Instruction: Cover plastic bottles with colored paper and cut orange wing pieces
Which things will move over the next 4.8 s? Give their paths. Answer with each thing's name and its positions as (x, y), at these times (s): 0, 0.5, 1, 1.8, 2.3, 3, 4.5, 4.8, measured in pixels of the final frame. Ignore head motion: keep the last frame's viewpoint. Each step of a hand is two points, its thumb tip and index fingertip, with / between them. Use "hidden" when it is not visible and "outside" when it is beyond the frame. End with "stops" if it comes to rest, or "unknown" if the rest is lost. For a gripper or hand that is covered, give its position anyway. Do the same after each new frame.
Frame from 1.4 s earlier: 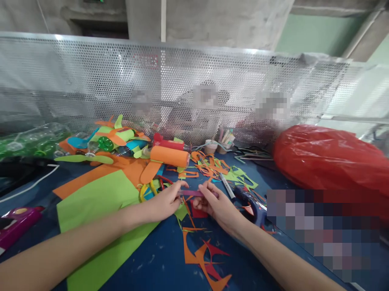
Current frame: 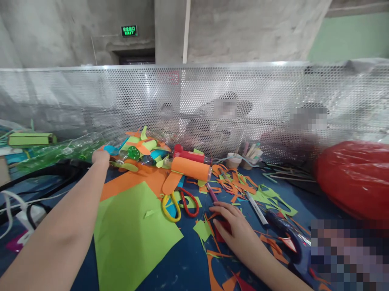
clear plastic bottle with red and white label: hidden hidden (158, 114) (225, 216) (219, 210) (222, 212) hidden hidden
lime green paper sheet: (134, 236) (134, 236) (134, 236) (134, 236) (132, 244) (120, 231) (249, 228) (240, 223)
right hand: (216, 218)/(208, 212) (217, 220)/(208, 213) (220, 215)/(212, 211) (218, 223)/(217, 209) (216, 220)/(220, 194) (221, 222)/(223, 195) (257, 194)/(263, 172) (248, 197)/(248, 182)

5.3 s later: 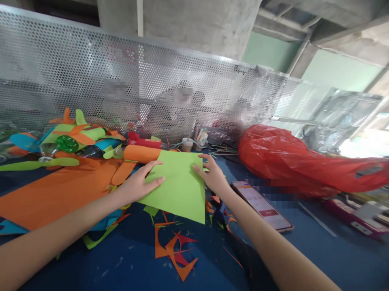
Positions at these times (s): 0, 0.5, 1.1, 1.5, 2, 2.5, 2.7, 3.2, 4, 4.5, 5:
clear plastic bottle with red and white label: hidden hidden hidden hidden hidden hidden hidden hidden hidden (203, 154) (171, 174)
lime green paper sheet: (177, 184) (171, 178) (179, 174) (177, 178) (176, 180) (175, 186) (176, 186) (178, 186) (175, 184) (167, 161) (164, 185)
left hand: (164, 178)/(162, 165) (159, 172)/(156, 170) (162, 179)/(165, 174) (163, 180)/(169, 179) (168, 197)/(169, 181) (164, 203)/(171, 180) (164, 202)/(175, 178) (160, 203)/(177, 180) (161, 199)/(176, 179) (145, 145)/(162, 156) (163, 163)/(179, 167)
right hand: (193, 166)/(196, 158) (190, 181)/(188, 170) (203, 177)/(194, 170) (186, 189)/(183, 179) (188, 198)/(183, 177) (191, 211)/(184, 182) (186, 212)/(182, 178) (184, 198)/(180, 179) (180, 207)/(182, 184) (211, 152)/(185, 162) (171, 176)/(168, 167)

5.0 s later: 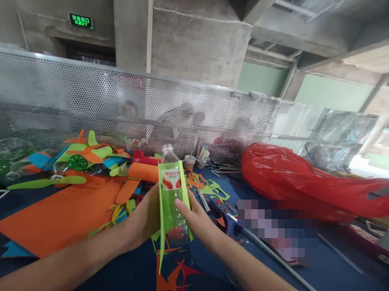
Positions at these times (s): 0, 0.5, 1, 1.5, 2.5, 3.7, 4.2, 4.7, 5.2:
clear plastic bottle with red and white label: (174, 194) (169, 160) (166, 160) (166, 159) (166, 163) (188, 168) stops
lime green paper sheet: (167, 206) (170, 207) (168, 207) (169, 206) (162, 203) (166, 214) (168, 217) (170, 219) (174, 221)
left hand: (166, 183)/(182, 187) (166, 186)/(164, 183) (163, 186)/(173, 189) (171, 193)/(171, 187) (169, 184)/(173, 190) (184, 210)/(177, 195) unknown
right hand: (174, 197)/(170, 186) (175, 197)/(180, 177) (176, 193)/(177, 178) (171, 198)/(178, 174) (172, 194)/(177, 179) (187, 181)/(185, 175) (185, 183)/(180, 181) (185, 185)/(183, 181) (186, 182)/(192, 179)

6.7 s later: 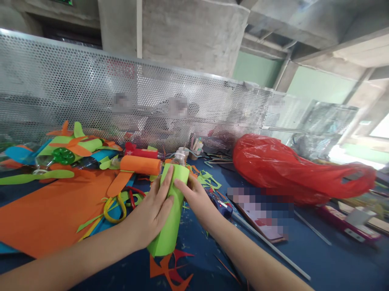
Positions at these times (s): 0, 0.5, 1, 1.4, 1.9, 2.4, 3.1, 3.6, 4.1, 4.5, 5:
clear plastic bottle with red and white label: (181, 158) (181, 158) (179, 158) (179, 158) (184, 158) (191, 160) (190, 160) (193, 159) (196, 165) stops
lime green paper sheet: (170, 210) (172, 206) (171, 203) (172, 201) (173, 193) (177, 191) (178, 190) (179, 188) (173, 192) stops
left hand: (172, 194)/(172, 168) (178, 201)/(173, 168) (177, 200)/(173, 167) (177, 203)/(174, 171) (179, 202)/(185, 172) (181, 197)/(183, 164) (181, 196)/(185, 166) (183, 216)/(176, 169) (165, 212)/(175, 190) (166, 214)/(171, 191) (161, 208)/(171, 193)
right hand: (172, 179)/(171, 174) (173, 179)/(172, 172) (177, 174)/(171, 170) (177, 173)/(175, 172) (183, 168)/(176, 167) (187, 169)/(180, 166) (184, 170)/(180, 167) (188, 168)/(183, 169) (191, 170)/(186, 171) (189, 172)/(183, 172) (190, 170)/(181, 171)

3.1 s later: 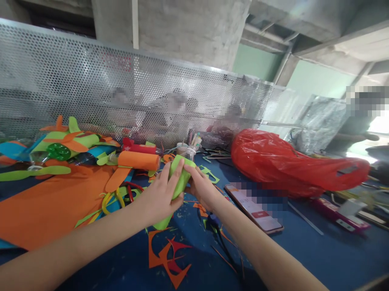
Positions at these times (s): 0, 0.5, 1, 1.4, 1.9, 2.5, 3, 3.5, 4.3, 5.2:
clear plastic bottle with red and white label: (189, 154) (192, 154) (195, 159) (195, 160) (195, 158) (194, 156) (191, 150) (191, 151) (187, 148) (180, 149)
lime green paper sheet: (177, 184) (178, 183) (172, 187) (171, 187) (169, 185) (169, 184) (169, 181) (169, 182) (172, 185) (167, 190)
left hand: (179, 191)/(183, 160) (182, 209)/(175, 163) (164, 206)/(174, 184) (165, 208)/(170, 186) (160, 202)/(170, 187) (159, 199)/(168, 185) (158, 193)/(164, 178) (161, 203)/(170, 186) (163, 212)/(173, 192) (164, 183)/(162, 165)
right hand: (182, 165)/(178, 162) (187, 163)/(182, 163) (189, 165)/(184, 166) (188, 167)/(182, 167) (188, 165)/(180, 166) (181, 166)/(179, 167) (175, 172)/(182, 158) (175, 173)/(181, 159) (176, 175)/(180, 161) (169, 184)/(171, 165)

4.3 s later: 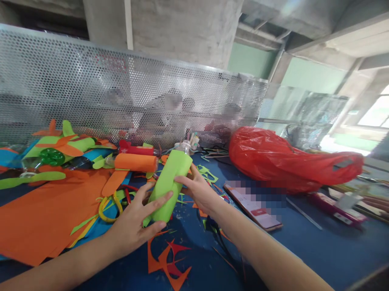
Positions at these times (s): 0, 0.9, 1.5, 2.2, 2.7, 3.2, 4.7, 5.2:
clear plastic bottle with red and white label: (184, 148) (176, 149) (173, 151) (175, 151) (174, 150) (178, 150) stops
lime green paper sheet: (170, 186) (165, 192) (164, 194) (166, 195) (168, 197) (170, 193) stops
left hand: (161, 214)/(171, 194) (162, 184)/(159, 166) unknown
right hand: (173, 176)/(177, 161) (166, 186)/(168, 166) (163, 194)/(166, 166) (171, 169)/(168, 166) (172, 170)/(171, 168) (175, 168)/(175, 162) (177, 164)/(177, 166) (179, 162)/(177, 165)

